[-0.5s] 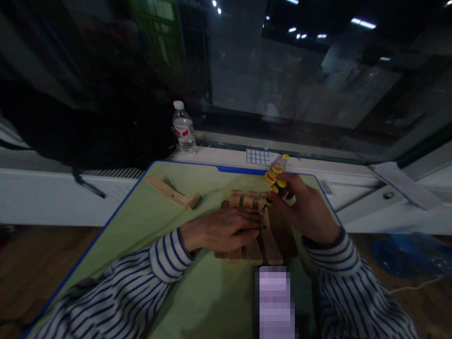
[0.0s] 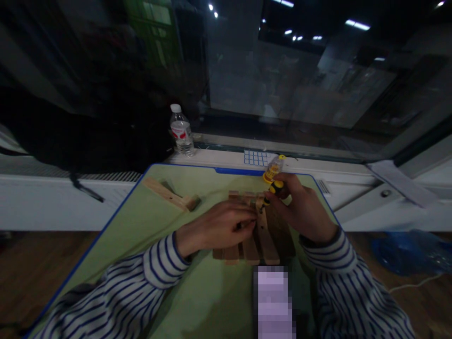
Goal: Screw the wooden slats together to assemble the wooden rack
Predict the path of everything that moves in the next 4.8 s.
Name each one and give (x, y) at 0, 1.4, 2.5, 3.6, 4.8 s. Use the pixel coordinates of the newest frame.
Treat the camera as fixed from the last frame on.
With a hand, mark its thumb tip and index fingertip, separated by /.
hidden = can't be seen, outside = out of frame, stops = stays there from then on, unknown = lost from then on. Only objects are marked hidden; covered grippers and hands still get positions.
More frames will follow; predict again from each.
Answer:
left hand: (254, 224)/(261, 226) (265, 201)/(270, 201) stops
right hand: (270, 196)/(274, 181) (273, 196)/(265, 177) (269, 195)/(266, 178) (269, 196)/(268, 179) (272, 196)/(268, 175)

